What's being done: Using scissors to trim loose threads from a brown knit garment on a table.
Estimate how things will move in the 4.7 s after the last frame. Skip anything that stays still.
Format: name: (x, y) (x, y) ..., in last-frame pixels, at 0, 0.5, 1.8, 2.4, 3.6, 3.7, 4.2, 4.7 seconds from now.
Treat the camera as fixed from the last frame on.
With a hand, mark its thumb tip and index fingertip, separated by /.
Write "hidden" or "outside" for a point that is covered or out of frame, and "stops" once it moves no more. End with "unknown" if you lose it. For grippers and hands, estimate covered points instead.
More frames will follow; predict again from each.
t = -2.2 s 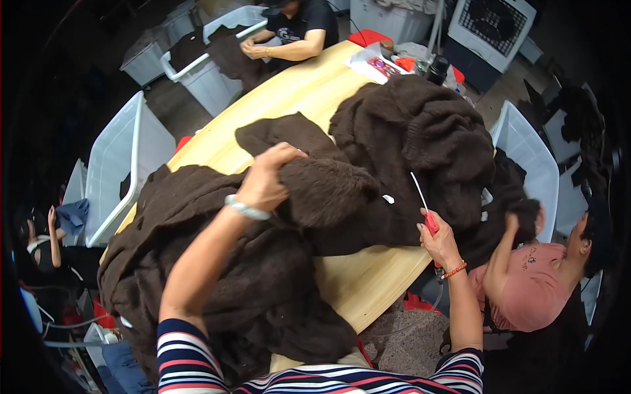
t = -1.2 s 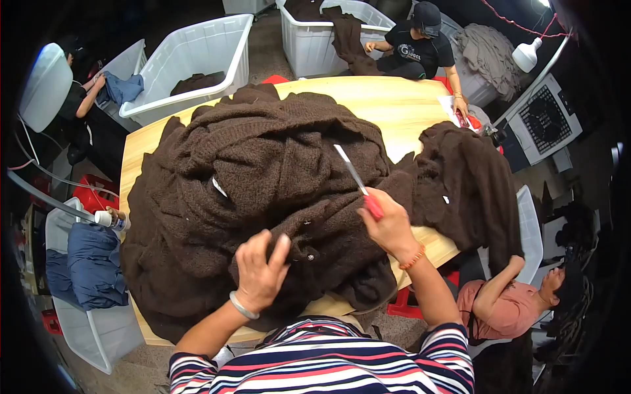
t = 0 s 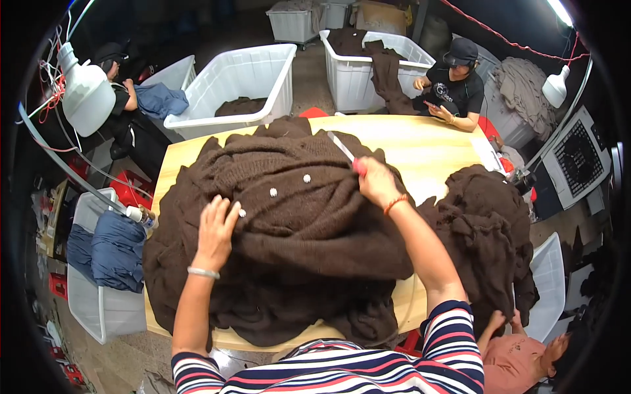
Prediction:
red-handled thread trimming tool: (352, 159) (362, 171) (326, 232) (304, 278) (365, 217) (365, 234) (394, 270) (442, 137)
brown knit cardigan with buttons: (306, 207) (305, 207) (301, 213) (304, 218) (291, 206) (293, 212) (301, 227) (310, 204)
left hand: (222, 219)/(232, 200) (313, 190)/(316, 177) (281, 197)/(281, 190) (262, 235)/(262, 226) (213, 187)/(203, 170) (248, 232)/(246, 210) (240, 276)/(246, 254) (198, 187)/(204, 187)
right hand: (364, 168)/(360, 162) (366, 188)/(365, 171) (331, 253)/(338, 241) (318, 289)/(323, 280) (359, 239)/(365, 215) (359, 259)/(366, 230) (388, 289)/(388, 276) (430, 169)/(431, 160)

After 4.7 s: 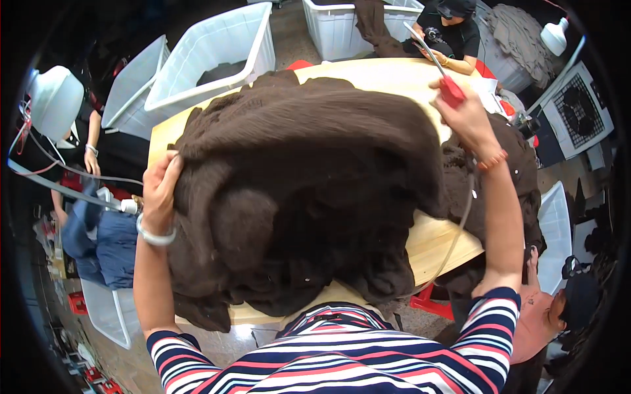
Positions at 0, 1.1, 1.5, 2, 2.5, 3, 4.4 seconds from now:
red-handled thread trimming tool: (442, 75) (403, 166) (410, 66) (363, 118) (416, 215) (486, 177) (306, 255)
brown knit cardigan with buttons: (306, 158) (342, 158) (319, 158) (298, 187) (321, 187) (328, 207) (288, 176)
left hand: (181, 163)/(188, 162) (365, 131)/(364, 131) (225, 187)/(235, 166) (282, 237)/(284, 226) (302, 278)/(315, 266) (379, 335)/(393, 326) (259, 224)/(259, 214)
right hand: (432, 109)/(432, 100) (392, 188)/(404, 167) (408, 87)/(410, 73) (369, 137)/(371, 121) (406, 233)/(421, 208) (472, 192)/(473, 193) (322, 260)/(324, 246)

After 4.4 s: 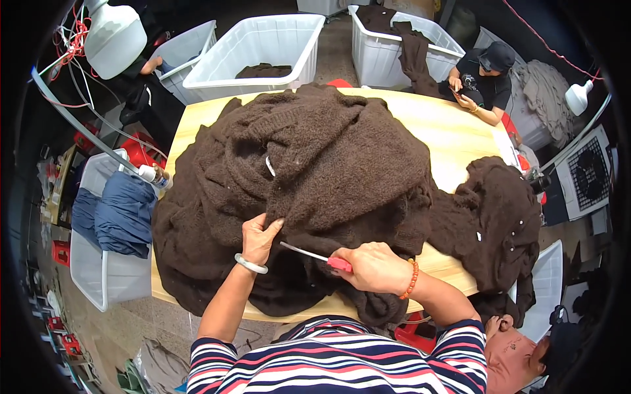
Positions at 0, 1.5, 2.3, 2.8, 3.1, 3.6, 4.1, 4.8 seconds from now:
red-handled thread trimming tool: (324, 259) (343, 214) (351, 259) (358, 223) (353, 224) (357, 223) (359, 219) (414, 211)
brown knit cardigan with buttons: (320, 182) (328, 168) (325, 182) (334, 178) (339, 177) (343, 174) (343, 170) (329, 187)
left hand: (282, 221)/(283, 212) (296, 174)/(294, 180) (286, 217)/(286, 216) (299, 167)/(299, 164) (299, 176)/(302, 171) (303, 181)/(305, 177) (307, 182)/(308, 178) (389, 304)/(391, 300)
right hand: (339, 266)/(343, 254) (350, 232)/(357, 222) (361, 273)/(363, 260) (364, 241)/(367, 230) (363, 239)/(368, 230) (365, 239)/(371, 229) (365, 237)/(370, 227) (409, 232)/(412, 216)

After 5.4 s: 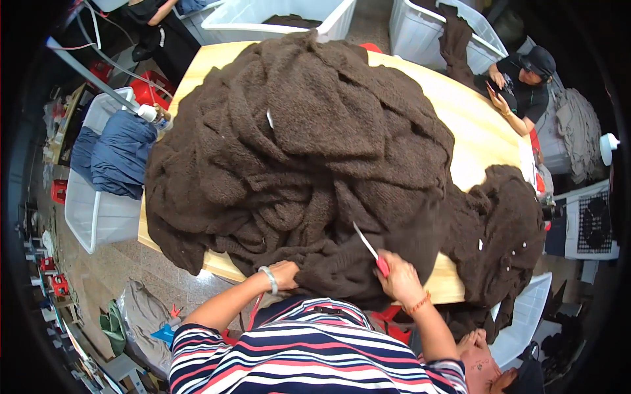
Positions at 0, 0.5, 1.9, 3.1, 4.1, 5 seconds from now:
red-handled thread trimming tool: (376, 255) (387, 243) (340, 242) (347, 235) (397, 195) (306, 228)
brown knit cardigan with buttons: (330, 167) (322, 158) (309, 154) (312, 150) (332, 151) (356, 150)
left hand: (302, 288)/(299, 281) (262, 180)/(258, 176) (301, 225)/(308, 217) (295, 176)/(299, 167) (166, 115)/(175, 103) (275, 92)/(274, 69)
right hand: (377, 273)/(381, 255) (386, 259)/(387, 240) (348, 260)/(349, 243) (347, 253)/(351, 237) (389, 212)/(397, 201) (327, 244)/(318, 227)

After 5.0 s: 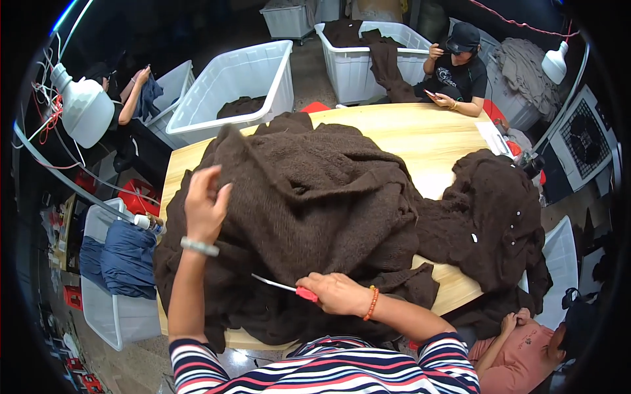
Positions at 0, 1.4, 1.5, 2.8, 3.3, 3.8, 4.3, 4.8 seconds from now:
red-handled thread trimming tool: (293, 290) (390, 239) (390, 239) (377, 235) (402, 240) (422, 289) (423, 261) (386, 236)
brown knit cardigan with buttons: (311, 212) (323, 228) (323, 228) (283, 243) (273, 249) (326, 243) (332, 237) (312, 236)
left hand: (228, 190)/(221, 172) (299, 222)/(292, 212) (298, 221)/(292, 212) (138, 290)/(139, 288) (153, 281)/(153, 281) (310, 282)/(306, 260) (226, 244)/(224, 239) (218, 248)/(214, 239)
right hand: (315, 297)/(302, 285) (389, 256)/(390, 241) (389, 255)/(390, 240) (378, 256)/(380, 230) (404, 256)/(400, 243) (419, 308)/(418, 297) (417, 280)/(421, 262) (383, 255)/(389, 229)

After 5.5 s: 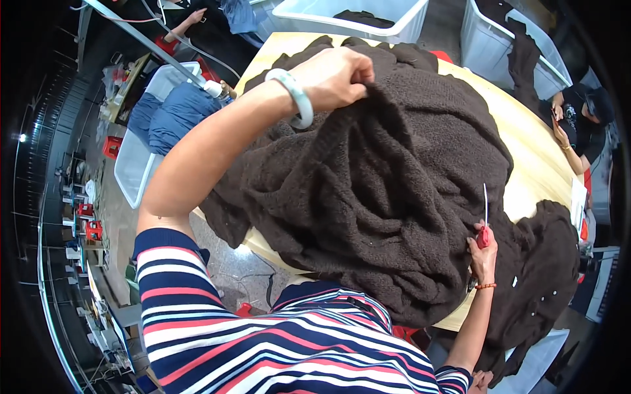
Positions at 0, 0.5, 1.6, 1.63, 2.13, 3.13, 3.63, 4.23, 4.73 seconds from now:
red-handled thread trimming tool: (485, 224) (474, 222) (451, 256) (452, 256) (423, 216) (389, 181) (401, 192) (423, 215) (422, 218)
brown knit cardigan with buttons: (375, 192) (391, 174) (417, 168) (415, 169) (401, 159) (400, 155) (408, 157) stops
left hand: (361, 90)/(362, 83) (406, 48)/(411, 44) (302, 73)/(309, 68) (299, 77)/(308, 74) (340, 102)/(340, 96) (343, 112)/(346, 115) (360, 130)/(366, 136) (380, 142)/(375, 144) (383, 154)/(382, 157)
right hand: (468, 242)/(474, 228) (461, 241)/(466, 226) (456, 268)/(462, 255) (452, 268)/(459, 253) (419, 233)/(427, 216) (388, 198)/(397, 192) (395, 210)/(404, 201) (418, 232)/(427, 223) (417, 233)/(426, 226)

